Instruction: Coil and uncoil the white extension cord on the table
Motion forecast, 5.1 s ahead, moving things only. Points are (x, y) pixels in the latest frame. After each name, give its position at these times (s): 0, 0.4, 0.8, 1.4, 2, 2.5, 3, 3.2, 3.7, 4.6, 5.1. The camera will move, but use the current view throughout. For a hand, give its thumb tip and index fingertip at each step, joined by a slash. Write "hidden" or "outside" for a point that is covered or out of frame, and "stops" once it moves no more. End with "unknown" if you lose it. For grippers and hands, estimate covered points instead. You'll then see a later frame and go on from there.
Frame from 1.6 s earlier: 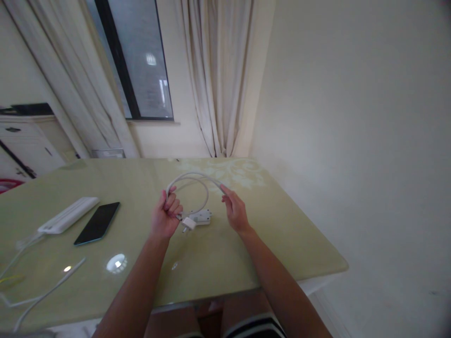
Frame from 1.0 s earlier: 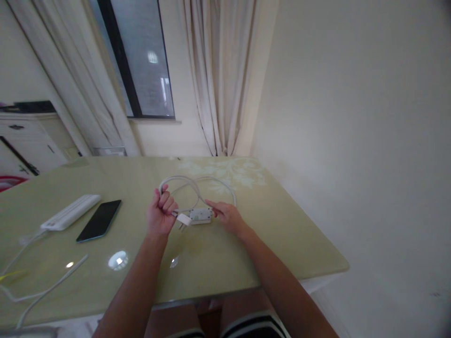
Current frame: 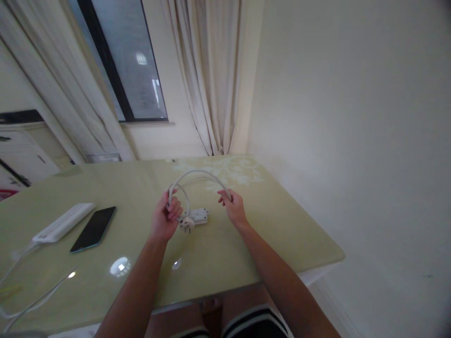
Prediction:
white extension cord: (206, 173) (203, 179) (205, 184) (203, 187) (201, 187) (198, 193) (198, 195) (196, 205) (201, 200) (206, 201) (207, 195)
left hand: (169, 193)/(176, 192) (155, 193)/(159, 190) (154, 190)/(159, 185) (178, 193)/(187, 192) (169, 190)/(175, 189) (194, 199)/(199, 200) unknown
right hand: (221, 191)/(217, 193) (239, 183)/(232, 191) (235, 184)/(230, 191) (215, 200)/(209, 201) (218, 197)/(209, 193) (208, 208)/(203, 204) (208, 208)/(203, 206) (204, 215)/(200, 211) (206, 214)/(207, 207) (211, 208)/(207, 193) (212, 207)/(212, 202)

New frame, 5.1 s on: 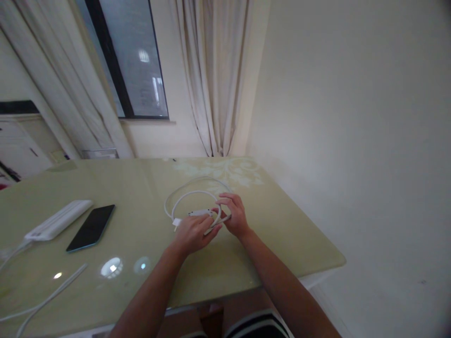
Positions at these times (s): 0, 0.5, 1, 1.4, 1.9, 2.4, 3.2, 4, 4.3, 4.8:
white extension cord: (211, 196) (203, 165) (208, 150) (205, 157) (209, 155) (198, 152) (193, 153) (194, 154) (197, 157) (204, 160)
left hand: (219, 228)/(213, 228) (150, 153)/(157, 168) (177, 151)/(179, 159) (175, 157)/(173, 164) (180, 153)/(180, 153) (190, 154)/(184, 155) (191, 154)/(189, 154) (192, 154)/(191, 154) (195, 156)/(196, 157) (205, 165)/(208, 172)
right hand: (216, 208)/(216, 203) (212, 171)/(211, 175) (216, 157)/(218, 160) (233, 142)/(238, 148) (233, 142)/(238, 147) (227, 144)/(233, 148) (225, 146)/(229, 148) (224, 145)/(230, 149) (224, 145)/(229, 148) (226, 144)/(232, 143)

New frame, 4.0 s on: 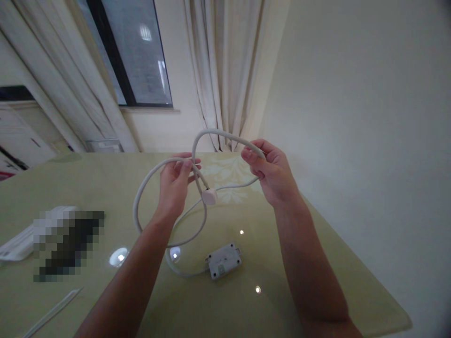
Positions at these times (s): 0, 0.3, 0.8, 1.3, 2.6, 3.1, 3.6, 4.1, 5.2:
white extension cord: (194, 160) (199, 165) (209, 169) (212, 169) (214, 175) (216, 136) (216, 146) (250, 177) (305, 227)
left hand: (191, 159)/(191, 157) (196, 161)/(198, 161) (210, 174)/(214, 182) unknown
right hand: (241, 151)/(248, 153) (242, 151)/(248, 153) (245, 148)/(252, 145) (262, 144)/(272, 134) (229, 166)/(227, 164) (271, 164)/(265, 162) (363, 199)/(350, 196) outside outside

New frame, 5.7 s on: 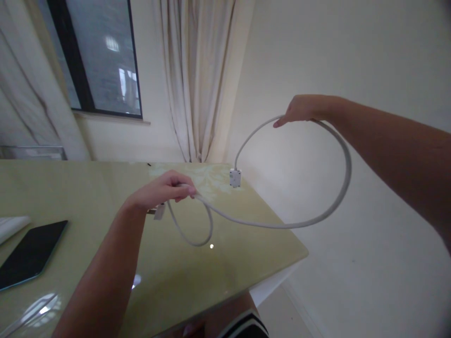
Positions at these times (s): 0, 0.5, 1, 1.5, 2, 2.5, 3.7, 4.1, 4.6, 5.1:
white extension cord: (254, 224) (208, 147) (187, 188) (186, 190) (177, 188) (181, 182) (200, 167) (199, 165) (187, 150) (183, 163)
left hand: (195, 191)/(189, 200) (128, 148)/(137, 152) (122, 159)/(130, 156) (120, 152)/(130, 151) (147, 152)/(149, 155) (178, 169)/(178, 181) (180, 164)/(184, 169) (180, 162)/(182, 169) (108, 136)/(116, 142) (157, 175)/(157, 174)

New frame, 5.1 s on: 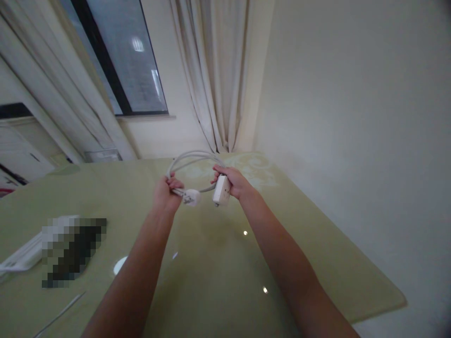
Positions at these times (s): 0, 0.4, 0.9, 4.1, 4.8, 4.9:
white extension cord: (199, 160) (234, 184) (243, 184) (250, 187) (230, 208) (227, 211)
left hand: (173, 176)/(171, 176) (216, 198)/(218, 198) (232, 214)/(241, 202) (229, 215)/(225, 216) (198, 214)/(203, 226) (185, 217)/(193, 225)
right hand: (214, 168)/(216, 172) (250, 179)/(251, 180) (257, 164)/(259, 163) (217, 188)/(227, 179) (213, 235)/(216, 229) (211, 244)/(215, 238)

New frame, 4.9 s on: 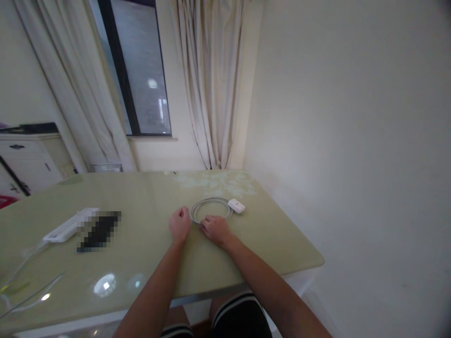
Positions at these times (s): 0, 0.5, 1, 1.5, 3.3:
white extension cord: (214, 207) (206, 212) (205, 217) (203, 217) (219, 209)
left hand: (183, 209)/(187, 216) (184, 217)/(185, 208) (188, 211)/(185, 203) (184, 206)/(183, 203) unknown
right hand: (200, 229)/(203, 227) (194, 233)/(196, 234) (222, 210)/(228, 200) unknown

